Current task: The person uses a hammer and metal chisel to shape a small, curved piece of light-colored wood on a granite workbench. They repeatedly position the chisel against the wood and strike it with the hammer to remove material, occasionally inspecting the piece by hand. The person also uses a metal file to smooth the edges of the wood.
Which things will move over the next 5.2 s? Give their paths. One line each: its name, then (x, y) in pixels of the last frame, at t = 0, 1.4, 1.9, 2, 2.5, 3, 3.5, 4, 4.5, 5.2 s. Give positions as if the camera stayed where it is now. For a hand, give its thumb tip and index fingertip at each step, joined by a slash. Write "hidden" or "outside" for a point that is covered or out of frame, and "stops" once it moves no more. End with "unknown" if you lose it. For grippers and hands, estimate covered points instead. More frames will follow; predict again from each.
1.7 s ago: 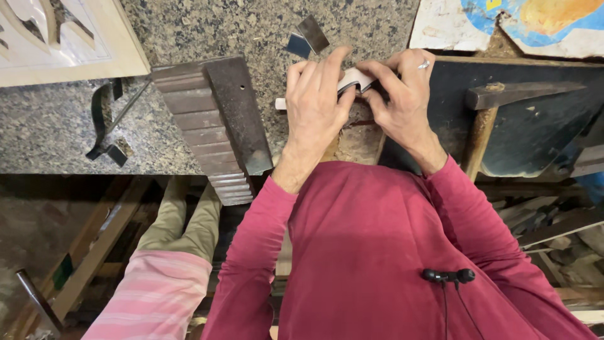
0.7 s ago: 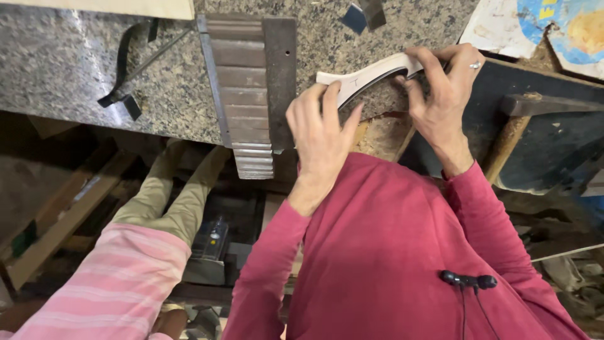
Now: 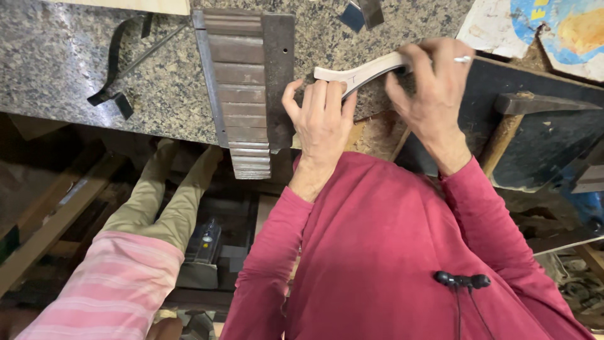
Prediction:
curved light wooden piece: (370, 70) (367, 70) (371, 69) (371, 72) (365, 73) (367, 70) (366, 70) (362, 66) (360, 34) (360, 34)
curved dark steel strip: (372, 79) (366, 81) (368, 80) (366, 83) (360, 86) (360, 82) (360, 82) (360, 80) outside outside
long metal cutter lever: (568, 240) (568, 240) (568, 240) (568, 240) (568, 240) (568, 240) (568, 240) (568, 240) (568, 240) (520, 259)
left hand: (353, 92)/(343, 91) (333, 105)/(321, 84) (342, 97)/(332, 84) (341, 97)/(332, 86) (331, 108)/(321, 88) (324, 113)/(324, 99) (323, 111)/(324, 99) (325, 111)/(328, 98) (577, 188)/outside outside
right hand: (399, 74)/(407, 55) (405, 72)/(400, 51) (402, 72)/(397, 53) (391, 75)/(384, 57) (382, 80)/(365, 60) (385, 78)/(367, 60) (382, 79)/(367, 60) (378, 79)/(370, 54) outside (507, 298)/(505, 302)

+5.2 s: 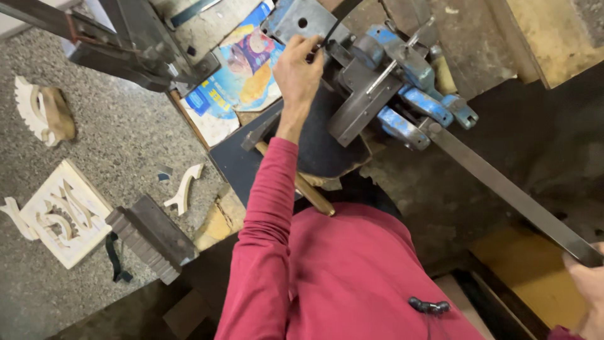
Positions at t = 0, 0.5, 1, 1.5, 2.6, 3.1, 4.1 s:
curved light wooden piece: (185, 184) (185, 184) (185, 184) (185, 184) (190, 193) (188, 191) (183, 196)
curved dark steel strip: (338, 21) (342, 24) (312, 39) (186, 192) (164, 209) (171, 205) (176, 203)
long metal cutter lever: (514, 194) (510, 189) (484, 169) (514, 177) stops
left hand: (321, 47)/(321, 35) (322, 48)/(322, 39) (302, 64)/(299, 49) (180, 219)/(174, 216) (165, 239)/(156, 230) (165, 236)/(158, 226) (169, 223)/(154, 217)
right hand: (562, 245)/(574, 251) (547, 243)/(559, 239) (518, 221)/(539, 213) (301, 179)/(299, 165) (187, 195)/(170, 182) (190, 198)/(172, 177) (195, 191)/(183, 180)

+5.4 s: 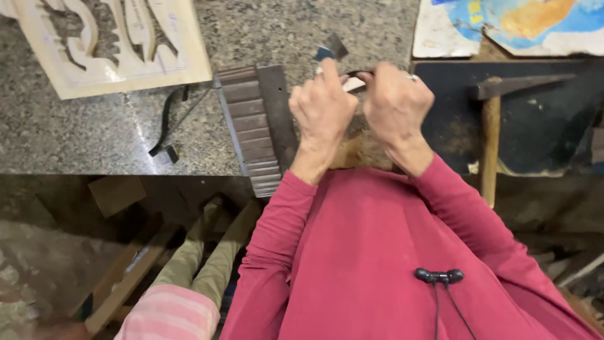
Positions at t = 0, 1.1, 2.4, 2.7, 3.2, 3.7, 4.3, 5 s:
curved light wooden piece: (353, 85) (357, 79) (369, 62) stops
curved dark steel strip: (351, 75) (355, 86) (432, 108) (584, 125) outside outside outside outside
long metal cutter lever: (581, 266) (581, 266) (581, 266) (581, 266) (541, 260) (552, 274) (547, 266) (562, 261)
left hand: (338, 75)/(332, 76) (331, 98)/(324, 84) (387, 140)/(404, 112) (501, 163)/(537, 130) outside outside outside outside
right hand: (363, 75)/(374, 81) (382, 84)/(384, 65) (479, 82)/(483, 79) (602, 144)/outside (537, 293)/(546, 294) (565, 319)/(570, 322) (553, 305)/(560, 307) (562, 301)/(574, 302)

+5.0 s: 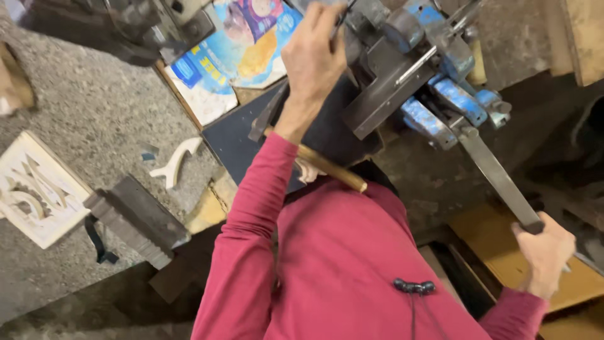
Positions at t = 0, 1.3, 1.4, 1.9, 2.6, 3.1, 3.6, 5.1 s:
curved light wooden piece: (176, 159) (183, 178) (186, 176) (189, 175) (197, 175) (200, 174) (203, 173) (170, 169)
curved dark steel strip: (345, 11) (157, 201) (159, 198) (166, 188) (169, 189) (168, 189) (166, 189) (269, 150)
long metal cutter lever: (498, 178) (447, 162) stops
left hand: (339, 32)/(338, 9) (161, 223)/(153, 222) (162, 220)/(154, 219) (163, 209)/(146, 204) (161, 205)/(151, 206) (160, 204)/(150, 206) (159, 205)/(148, 197) (262, 176)/(251, 160)
right hand: (511, 220)/(527, 214) (180, 190)/(156, 170) (182, 187)/(159, 167) (185, 180)/(168, 167) (189, 180)/(171, 168) (188, 179)/(171, 168) (186, 180)/(167, 170) (419, 182)/(432, 168)

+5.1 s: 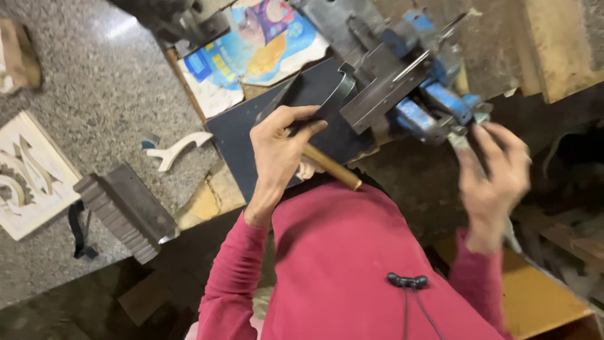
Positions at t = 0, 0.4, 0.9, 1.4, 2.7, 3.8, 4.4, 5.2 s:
curved light wooden piece: (176, 149) (176, 149) (176, 149) (176, 149) (176, 149) (213, 144) (213, 152) (202, 150)
curved dark steel strip: (335, 97) (391, 37) (412, 11) (413, 11) (401, 5) (174, 159) stops
long metal cutter lever: (464, 151) (480, 190) (496, 201) (480, 198) (482, 177) (492, 177) stops
left hand: (323, 123)/(316, 105) (380, 56)/(379, 43) (395, 24)/(397, 15) (393, 30)/(399, 17) (398, 26)/(391, 9) (168, 178)/(163, 171) (169, 161)/(158, 153) (170, 166)/(151, 153)
right hand: (458, 152)/(475, 137) (503, 234)/(516, 239) (538, 254)/(549, 254) (513, 240)/(525, 240) (498, 210)/(516, 199) (189, 162)/(183, 133) (192, 149)/(183, 134) (190, 147)/(177, 136)

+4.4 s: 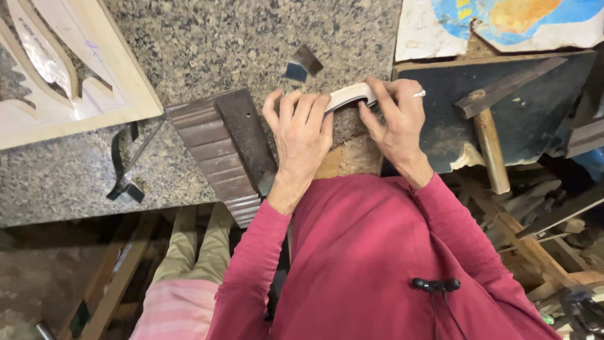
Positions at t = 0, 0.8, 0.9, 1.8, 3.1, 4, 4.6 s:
curved light wooden piece: (343, 94) (338, 91) (334, 94) (336, 92) (322, 136) stops
curved dark steel strip: (345, 103) (338, 103) (334, 105) (351, 98) (525, 142) (252, 228) (181, 159)
wooden-handled hammer: (486, 130) (486, 130) (486, 130) (486, 130) (472, 133) (431, 153) (405, 154)
left hand: (329, 110)/(327, 95) (324, 117)/(316, 92) (317, 122)/(306, 95) (328, 116)/(343, 94) (504, 152)/(516, 124) (244, 227)/(234, 213) (187, 173)/(176, 181)
right hand: (362, 101)/(370, 76) (363, 98)/(360, 76) (363, 98)/(359, 75) (361, 100)/(361, 79) (489, 163)/(517, 146) (423, 212)/(417, 183) (396, 211)/(394, 173)

